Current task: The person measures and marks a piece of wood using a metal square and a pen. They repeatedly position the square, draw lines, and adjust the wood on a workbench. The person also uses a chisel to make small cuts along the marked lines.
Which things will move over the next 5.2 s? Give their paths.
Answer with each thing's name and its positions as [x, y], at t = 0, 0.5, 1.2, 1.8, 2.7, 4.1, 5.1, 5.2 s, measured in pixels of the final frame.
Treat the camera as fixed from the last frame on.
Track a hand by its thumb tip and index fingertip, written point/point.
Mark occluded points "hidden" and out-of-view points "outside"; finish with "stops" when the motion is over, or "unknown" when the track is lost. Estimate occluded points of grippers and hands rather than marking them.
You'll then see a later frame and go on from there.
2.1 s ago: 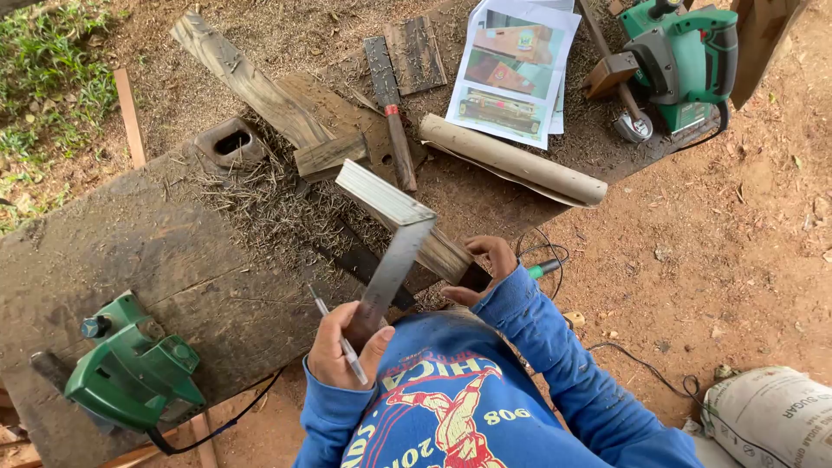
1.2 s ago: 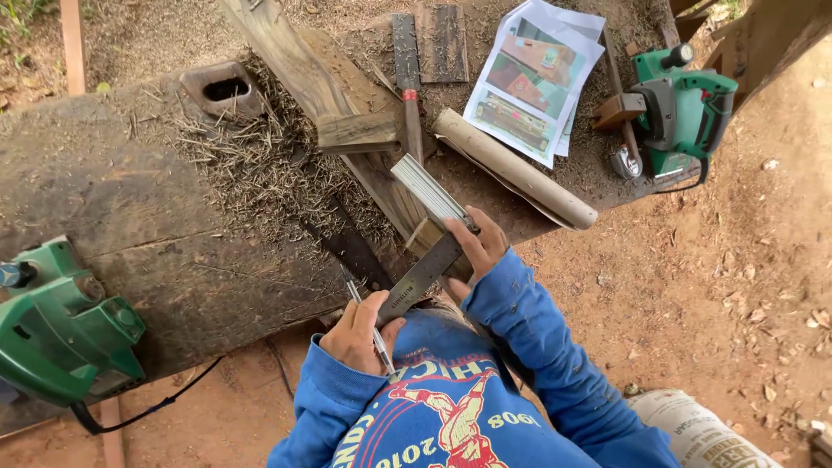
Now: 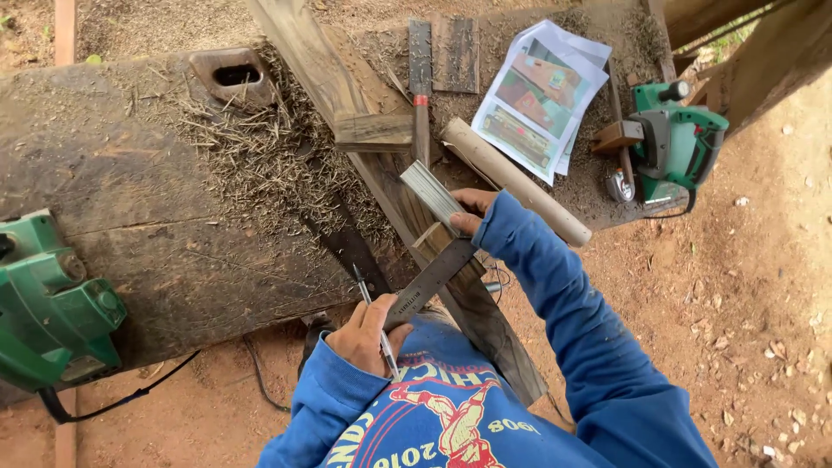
metal try square: [449, 263] [388, 230] [333, 226] [397, 233] [441, 261] [446, 256] [449, 250] [450, 249]
white pen: [378, 325] [334, 322] [325, 335] [346, 328] [381, 315] [401, 299] [415, 251] [416, 251]
small wooden block: [442, 247] [454, 260] [462, 269] [457, 265] [448, 255] [446, 248] stops
left hand: [408, 328]/[392, 294] [383, 315]/[345, 285] [345, 308]/[349, 300] [374, 296]/[378, 310] [408, 293]/[412, 301] [424, 275]/[431, 281] [438, 236]/[440, 226] [439, 235]/[441, 227]
right hand: [453, 219]/[448, 196] [452, 292]/[472, 241] [468, 290]/[482, 261] [456, 300]/[522, 234] [457, 292]/[460, 232] [461, 282]/[463, 225] stops

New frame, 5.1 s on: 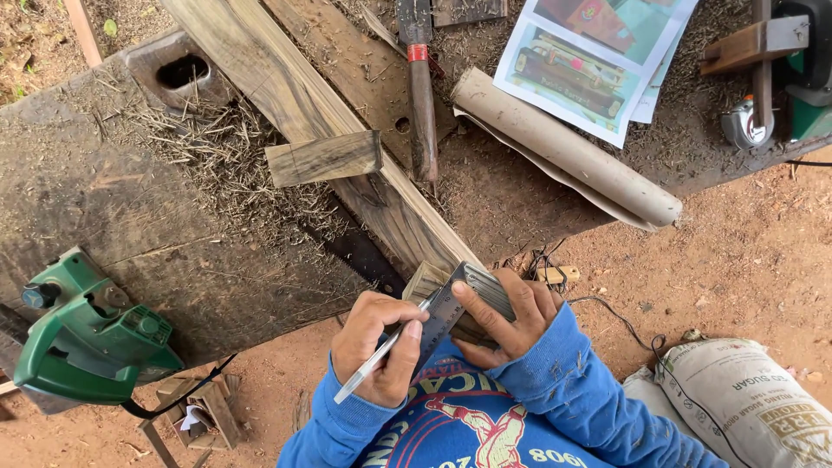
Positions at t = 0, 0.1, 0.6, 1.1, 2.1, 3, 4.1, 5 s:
metal try square: [443, 309] [444, 309] [444, 309] [445, 312] [441, 320] [320, 299] [440, 317] [439, 315]
white pen: [380, 354] [382, 351] [382, 361] [383, 365] [383, 397] [286, 405] [357, 392] [354, 391]
small wooden block: [439, 302] [441, 300] [442, 298] [439, 299] [445, 313] [456, 307] [447, 301] [446, 292]
left hand: [414, 322]/[416, 311] [417, 321]/[417, 311] [414, 323]/[417, 316] [417, 330]/[419, 321] [413, 369]/[403, 357] [314, 364]/[327, 364] [396, 356]/[396, 366] [394, 357]/[395, 370]
right hand: [462, 343]/[458, 288] [461, 343]/[457, 288] [463, 345]/[457, 289] [461, 345]/[457, 289] [462, 353]/[459, 296] [478, 337]/[483, 302] [462, 348]/[465, 303] [462, 339]/[464, 297]

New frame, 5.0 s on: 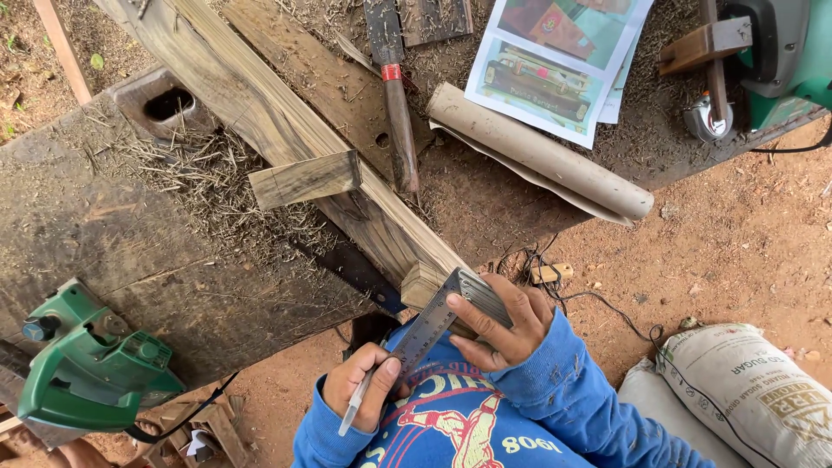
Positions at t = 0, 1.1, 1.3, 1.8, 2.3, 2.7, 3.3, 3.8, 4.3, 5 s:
metal try square: [433, 319] [436, 321] [440, 320] [447, 311] [443, 312] [441, 315] [432, 323] [386, 295] [238, 308] [282, 319]
white pen: [356, 399] [338, 392] [368, 397] [392, 374] [384, 369] [380, 363] [369, 368] [333, 380] [251, 394] [278, 403]
small wooden block: [435, 296] [441, 296] [439, 295] [439, 295] [439, 295] [438, 299] [435, 304] [438, 353] [435, 312] [429, 343]
left hand: [393, 363]/[395, 375] [348, 353]/[347, 325] [401, 354]/[397, 334] [431, 327]/[433, 318] [428, 325]/[426, 316] [423, 325]/[422, 323] [400, 343]/[401, 345] [362, 345]/[368, 348] [263, 353]/[278, 351] [293, 365]/[302, 372]
right hand: [456, 340]/[453, 300] [462, 339]/[459, 300] [465, 339]/[460, 300] [463, 340]/[459, 302] [463, 340]/[456, 299] [462, 343]/[457, 303] [459, 342]/[454, 304] [453, 401]/[504, 377] [449, 330]/[469, 289] [423, 336]/[474, 297]

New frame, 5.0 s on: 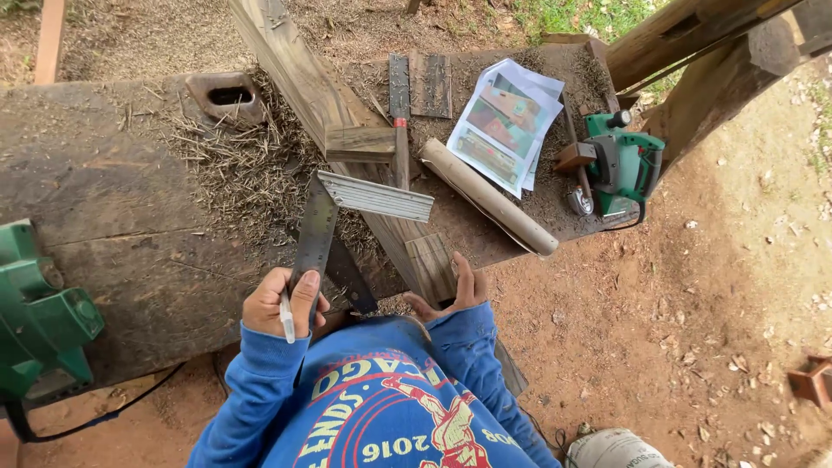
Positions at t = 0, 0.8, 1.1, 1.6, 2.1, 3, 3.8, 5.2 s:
metal try square: [316, 231] [504, 273] [504, 262] [511, 249] [511, 251] [513, 249] [513, 247] [512, 254]
white pen: [286, 316] [375, 312] [368, 319] [385, 313] [388, 314] [383, 313] [382, 315] [377, 298]
left hand: [314, 275]/[315, 291] [399, 299]/[386, 296] [392, 300]/[385, 296] [400, 293]/[392, 287] [400, 293]/[393, 285] [399, 298]/[391, 289] [399, 299]/[390, 292] [403, 278]/[396, 272]
right hand: [410, 299]/[459, 256] [548, 280]/[546, 275] [564, 268]/[548, 251] [566, 259]/[553, 243] stops

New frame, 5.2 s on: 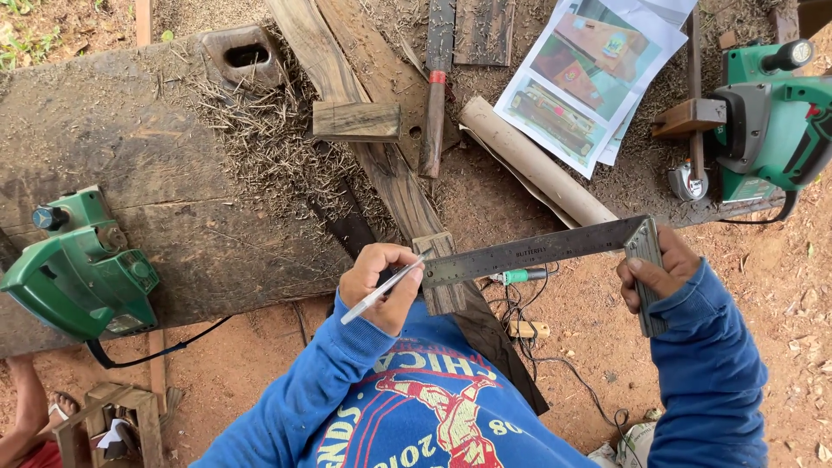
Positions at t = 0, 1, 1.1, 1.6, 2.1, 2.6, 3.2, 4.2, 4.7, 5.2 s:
white pen: [383, 289] [390, 292] [390, 292] [391, 290] [391, 289] [391, 289] [382, 289] [393, 291] [388, 290] [386, 325]
left hand: [416, 270]/[409, 262] [416, 274]/[414, 268] [417, 273]/[415, 267] [419, 272]/[417, 268] [421, 272]/[418, 267] [421, 271]/[418, 268] [417, 261]/[413, 257] [421, 271]/[420, 264] [422, 263]/[421, 259] [418, 280]/[426, 266]

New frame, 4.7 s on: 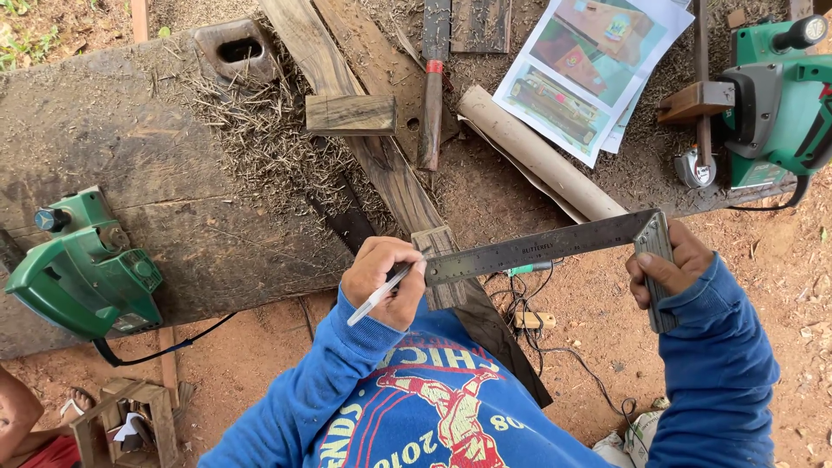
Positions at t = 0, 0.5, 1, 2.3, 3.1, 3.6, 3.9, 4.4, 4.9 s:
white pen: [383, 291] [382, 327] [381, 330] [376, 306] [379, 307] [380, 301] [389, 293] stops
left hand: [417, 263]/[415, 258] [413, 280]/[421, 266] [413, 285]/[420, 270] [397, 275]/[393, 265] [404, 281]/[405, 276] [412, 273]/[412, 271] [420, 269]/[420, 267] stops

